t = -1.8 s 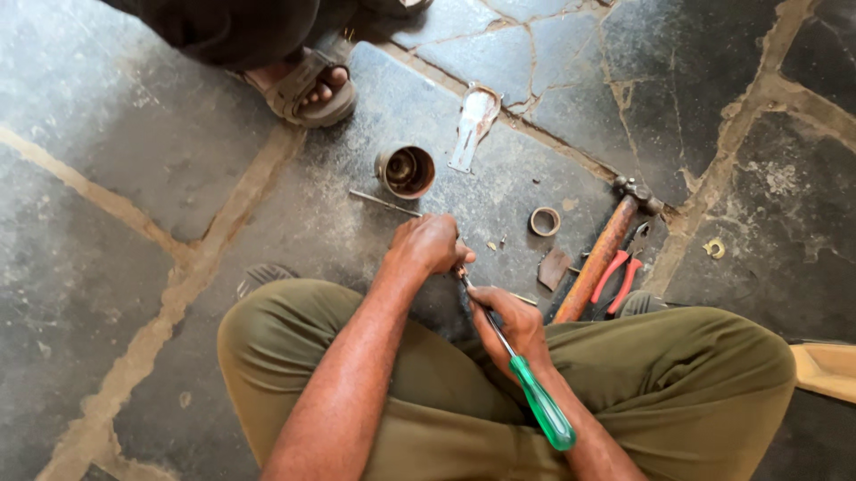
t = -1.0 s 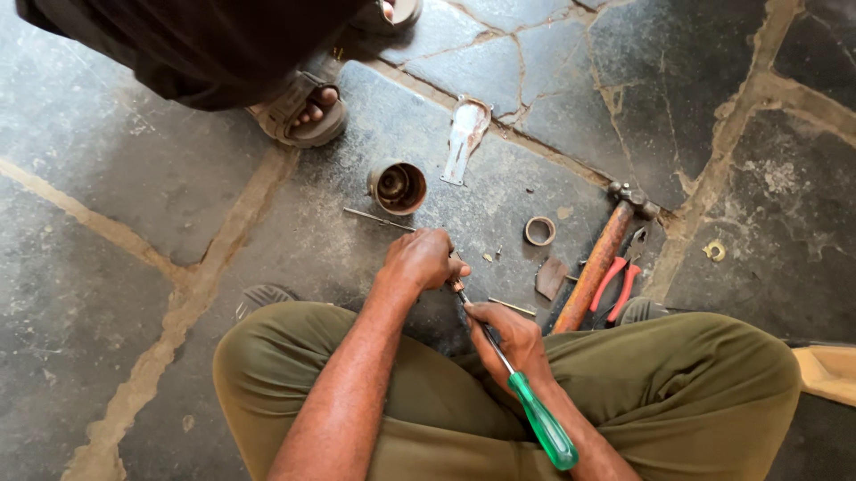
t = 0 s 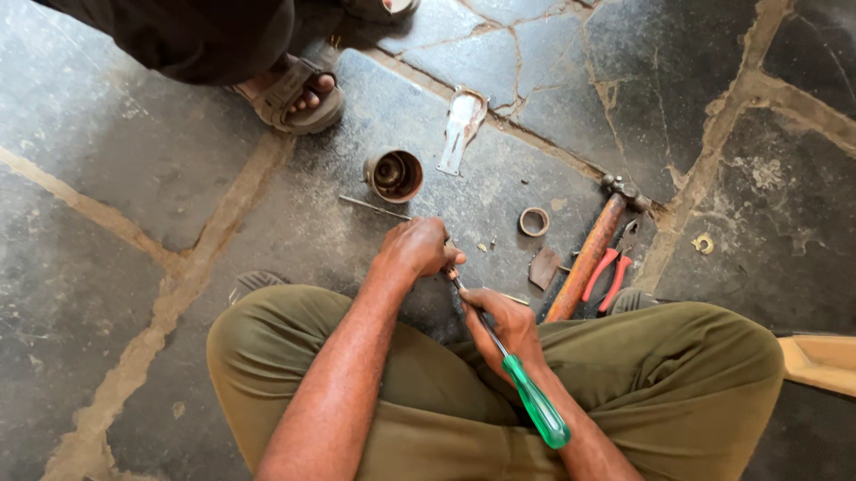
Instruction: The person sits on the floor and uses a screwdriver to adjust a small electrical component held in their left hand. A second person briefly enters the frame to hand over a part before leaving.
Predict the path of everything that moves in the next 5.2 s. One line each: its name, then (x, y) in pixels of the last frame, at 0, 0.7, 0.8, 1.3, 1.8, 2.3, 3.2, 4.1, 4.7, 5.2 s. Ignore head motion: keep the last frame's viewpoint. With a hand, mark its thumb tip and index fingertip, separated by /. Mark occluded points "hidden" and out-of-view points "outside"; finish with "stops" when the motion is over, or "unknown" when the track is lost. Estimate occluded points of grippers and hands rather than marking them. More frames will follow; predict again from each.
left hand: (462, 258)/(441, 245) (462, 259)/(442, 247) (462, 257)/(442, 244) (461, 257)/(441, 243) (463, 255)/(443, 239) (462, 257)/(440, 245) (464, 256)/(439, 249) (481, 252)/(447, 251) (476, 265)/(461, 236) (465, 252)/(464, 227)
right hand: (469, 308)/(466, 293) (467, 306)/(465, 291) (467, 305)/(465, 291) (468, 304)/(467, 290) (469, 304)/(467, 290) (470, 307)/(469, 293) (469, 314)/(467, 299) (474, 297)/(474, 283) (471, 300)/(472, 286) (475, 290)/(476, 273)

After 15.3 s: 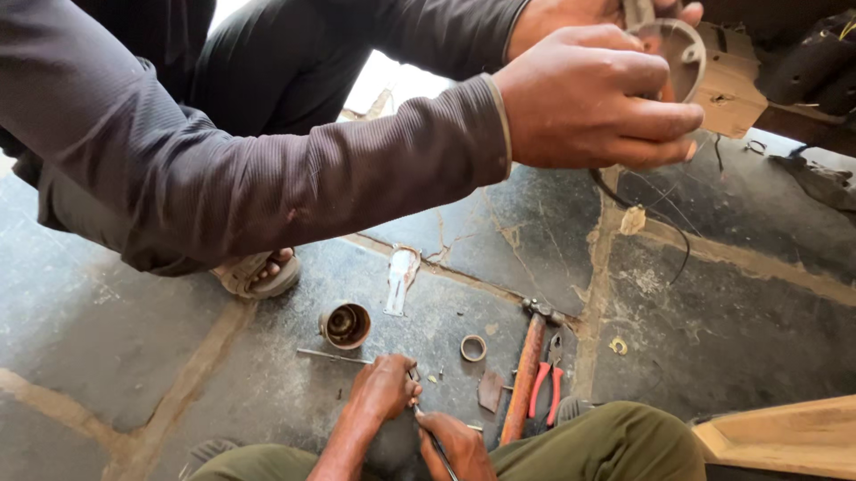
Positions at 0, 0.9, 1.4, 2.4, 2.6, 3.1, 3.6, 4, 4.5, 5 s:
green-handled screwdriver: (448, 468) (438, 453) outside outside outside outside outside stops
left hand: (413, 381)/(412, 374) (416, 383)/(414, 365) (421, 376)/(414, 355) (424, 381)/(414, 359) (423, 383)/(414, 360) (423, 380)/(414, 363) (423, 381)/(413, 359) stops

